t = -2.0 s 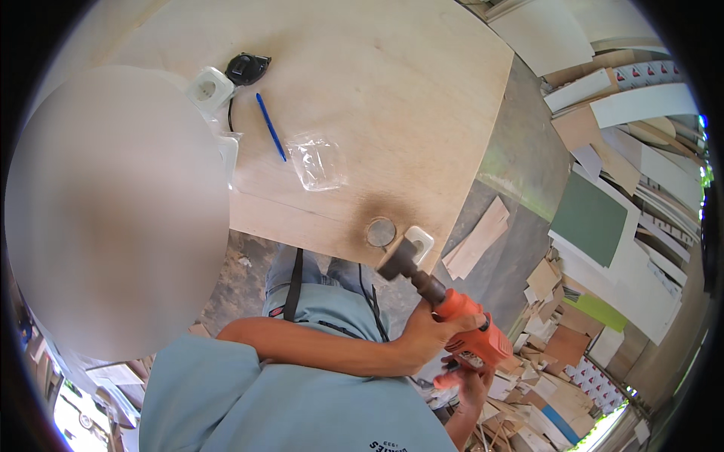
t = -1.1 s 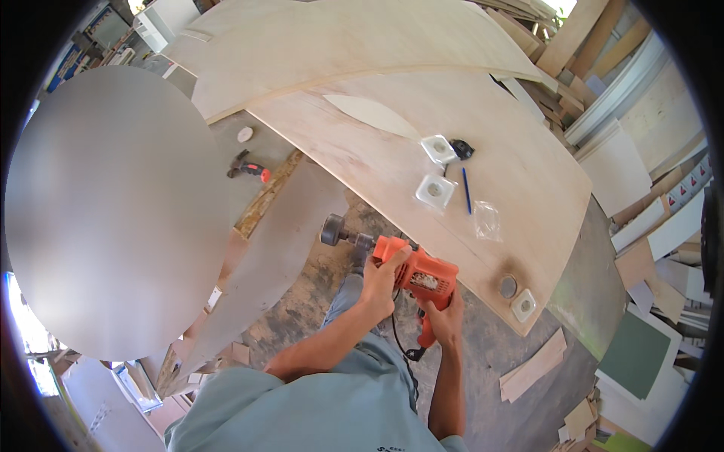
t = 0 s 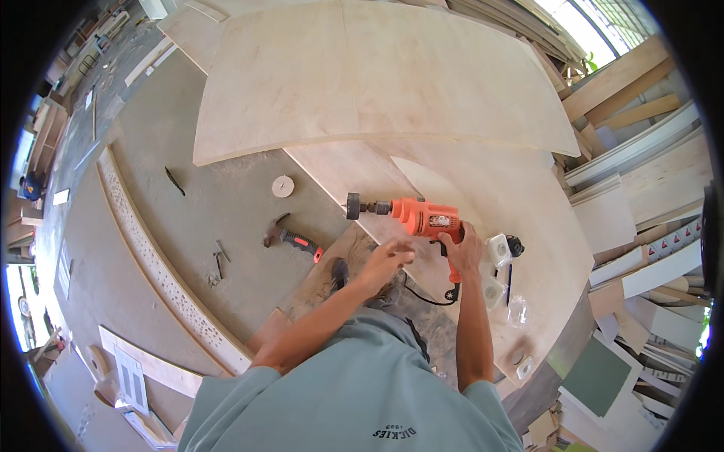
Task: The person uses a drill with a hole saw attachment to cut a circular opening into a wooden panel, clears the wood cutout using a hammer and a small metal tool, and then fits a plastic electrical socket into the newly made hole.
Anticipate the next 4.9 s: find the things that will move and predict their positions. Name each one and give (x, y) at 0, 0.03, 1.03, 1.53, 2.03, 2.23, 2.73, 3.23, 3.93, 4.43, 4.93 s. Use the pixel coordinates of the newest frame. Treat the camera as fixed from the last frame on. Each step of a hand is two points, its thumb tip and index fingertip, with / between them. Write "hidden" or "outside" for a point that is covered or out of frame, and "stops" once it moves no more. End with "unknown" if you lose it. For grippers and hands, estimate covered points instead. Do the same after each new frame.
claw hammer with black and red grip: (291, 237) (291, 237) (289, 236) (290, 254) (411, 260) (411, 261) (405, 251) (394, 233) (391, 232) (379, 228) (455, 223)
small metal pin: (223, 251) (223, 251) (215, 248) (227, 199) (383, 193) (386, 202) (383, 203) (380, 204) (378, 204) hidden hidden
left hand: (408, 255)/(407, 243) (402, 260)/(404, 250) (218, 249)/(212, 248) (225, 203)/(222, 199) (372, 196)/(374, 189) (370, 204)/(373, 199) (368, 202)/(373, 199) (363, 201)/(366, 200) (362, 204)/(369, 193) (358, 202)/(370, 191) (391, 195)/(401, 192)
right hand: (441, 235)/(457, 224) (441, 236)/(458, 223) (312, 263)/(310, 239) (295, 266)/(305, 255) (403, 279)/(412, 271) (407, 279)/(411, 273) (403, 267)/(407, 263) (392, 247)/(395, 246) (379, 241)/(385, 243) (374, 238)/(382, 241) (440, 233)/(455, 233)

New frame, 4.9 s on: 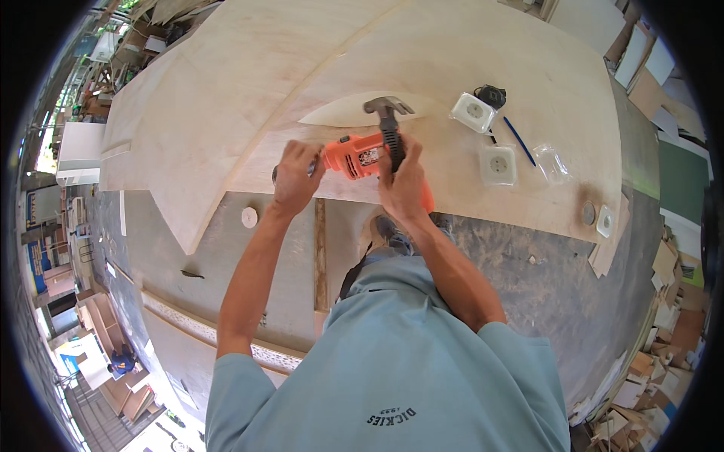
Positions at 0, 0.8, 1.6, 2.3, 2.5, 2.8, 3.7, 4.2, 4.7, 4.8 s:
claw hammer with black and red grip: (390, 129) (413, 127) (397, 115) (391, 111) (392, 112) (395, 111) (405, 116) (414, 110) (379, 138) (376, 140)
left hand: (313, 157)/(318, 148) (306, 177)/(300, 167) (309, 194)/(307, 179) (307, 206)/(302, 193) (309, 204)/(301, 189) (309, 205)/(303, 190) (297, 181)/(305, 166) (291, 173)/(293, 153) (295, 180)/(293, 176) (296, 181)/(294, 177)
right hand: (382, 152)/(399, 138) (402, 141)/(419, 133) (388, 132)/(404, 120) (385, 125)/(398, 113) (386, 125)/(400, 114) (387, 125)/(402, 114) (395, 124)/(412, 116) (407, 121)/(416, 119) (375, 152)/(383, 147) (372, 156)/(380, 150)

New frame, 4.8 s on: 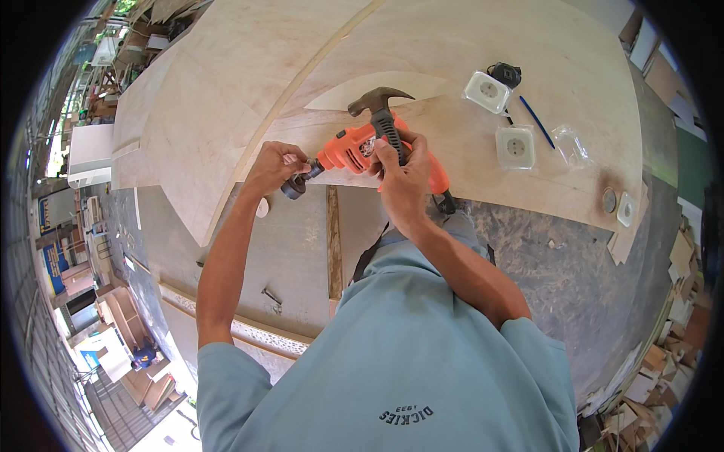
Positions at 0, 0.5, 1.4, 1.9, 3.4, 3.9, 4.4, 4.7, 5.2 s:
orange drill with hole saw: (363, 146) (363, 146) (363, 146) (363, 146) (329, 158) (290, 168) (290, 168) (290, 168) (353, 144)
claw hammer with black and red grip: (385, 123) (354, 143) (328, 169) (334, 165) (357, 102) (328, 126) (276, 265) (287, 274) (290, 269)
round wooden cutout: hidden hidden hidden hidden (285, 193) (262, 245) (256, 258) stops
left hand: (306, 168)/(303, 164) (305, 170)/(304, 164) (302, 179)/(300, 171) (305, 183)/(300, 177) (307, 205)/(287, 176) (279, 249)/(255, 235) (289, 286)/(277, 300) (312, 278)/(287, 286) (304, 272)/(280, 277)
right hand: (380, 140)/(389, 133) (350, 159)/(358, 155) (329, 183)/(339, 170) (329, 183)/(340, 170) (361, 127)/(369, 104) (336, 159)/(340, 129) (296, 264)/(281, 258) (308, 268)/(290, 259) (391, 159)/(408, 126)

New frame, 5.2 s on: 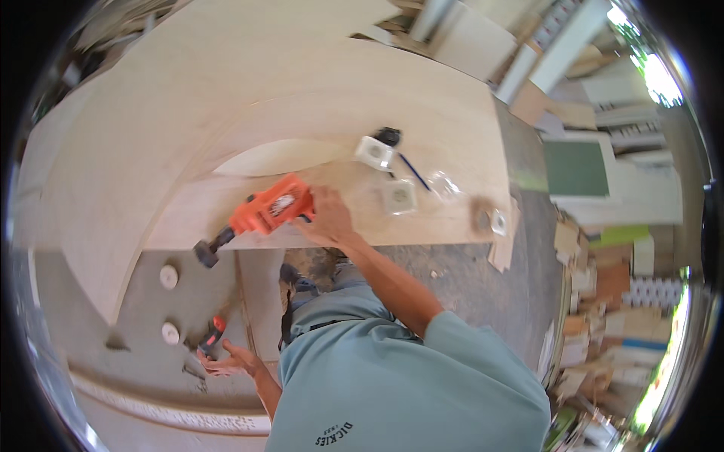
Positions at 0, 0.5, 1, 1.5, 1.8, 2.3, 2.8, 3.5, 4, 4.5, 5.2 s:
white electrical socket: (399, 197) (399, 197) (399, 197) (443, 231) (478, 243) (492, 244) (492, 247) (492, 261) (505, 261) (501, 265) (487, 242)
clear plastic wrapper: (399, 200) (399, 200) (399, 200) (444, 233) (478, 246) (493, 248) (494, 251) (494, 263) (506, 258) (502, 261) (488, 244)
left hand: (221, 342)/(198, 351) (262, 284)/(256, 274) (380, 228)/(382, 189) (447, 244)/(430, 213) (471, 256)/(465, 228) (480, 227)/(477, 226) (472, 230)/(471, 229) (475, 250)/(480, 254) (496, 256)/(495, 252) (491, 249)/(489, 252) (475, 217)/(475, 223)
right hand: (295, 220)/(309, 188) (300, 222)/(315, 193) (472, 234)/(479, 224) (470, 248)/(462, 239) (475, 243)/(468, 240) (492, 246)/(489, 242) (499, 249)/(504, 240) (496, 258)/(503, 252) (498, 256)/(503, 252) (499, 258)/(501, 256) (507, 248)/(506, 242)

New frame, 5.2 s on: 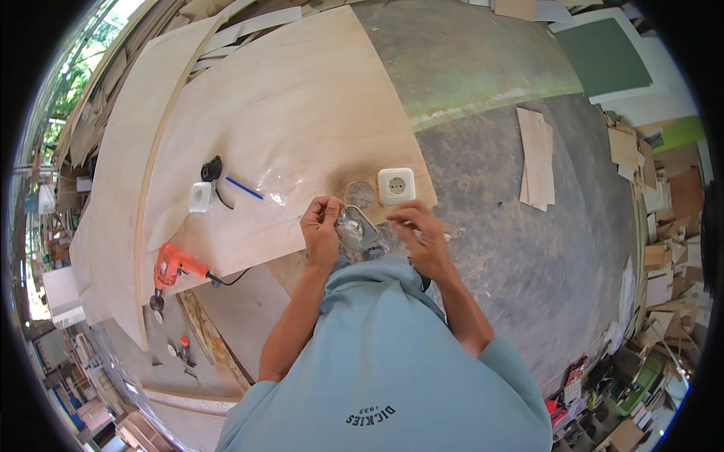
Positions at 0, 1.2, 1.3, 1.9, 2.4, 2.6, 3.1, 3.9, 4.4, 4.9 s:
white electrical socket: (356, 229) (379, 175) (373, 175) (362, 192) (454, 191) (444, 215) (360, 215) (355, 257) (360, 204) (356, 201)
clear plastic wrapper: (355, 232) (293, 266) (289, 268) (297, 310) (309, 355) (308, 342) (339, 259) hidden hidden hidden
left hand: (333, 198)/(339, 204) (274, 243)/(275, 244) (269, 247)/(270, 248) (271, 295)/(273, 299) (293, 336)/(294, 346) (300, 324)/(297, 331) (346, 268)/(325, 241) (353, 282)/(340, 240) (358, 229)/(348, 188) (355, 225)/(346, 186)
right hand: (392, 229)/(392, 218) (379, 194)/(389, 176) (375, 197)/(383, 176) (381, 209)/(370, 191) (453, 210)/(463, 186) (431, 239)/(460, 207) (380, 236)/(358, 218) (371, 278)/(350, 263) (408, 213)/(398, 171) (414, 210)/(396, 172)

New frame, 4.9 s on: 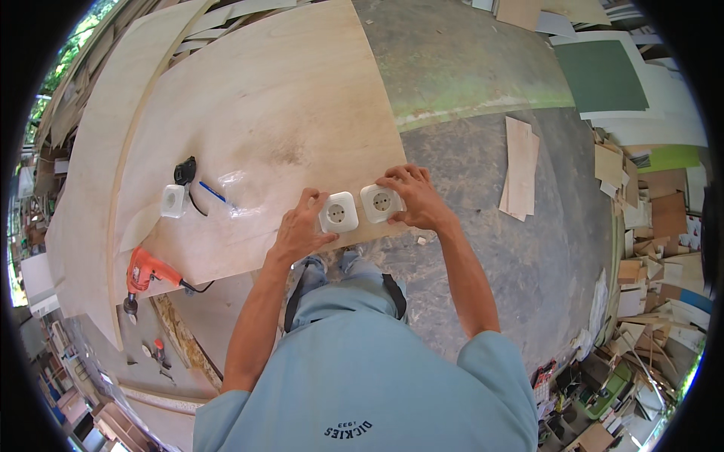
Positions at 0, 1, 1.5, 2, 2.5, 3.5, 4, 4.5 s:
clear plastic wrapper: hidden (301, 258) (303, 259) (305, 261) hidden hidden (302, 263) (189, 295)
left hand: (335, 237)/(328, 196) (335, 229)/(332, 193) (339, 231)/(334, 194) (339, 228)/(335, 191) (341, 228)/(335, 191) (343, 226)/(336, 190) (334, 227)/(313, 187) (152, 276)/(159, 269)
right hand: (397, 224)/(381, 185) (385, 221)/(374, 183) (391, 220)/(378, 185) (389, 219)/(377, 184) (389, 217)/(378, 183) (390, 216)/(379, 182) (393, 217)/(389, 172) (430, 221)/(433, 209)

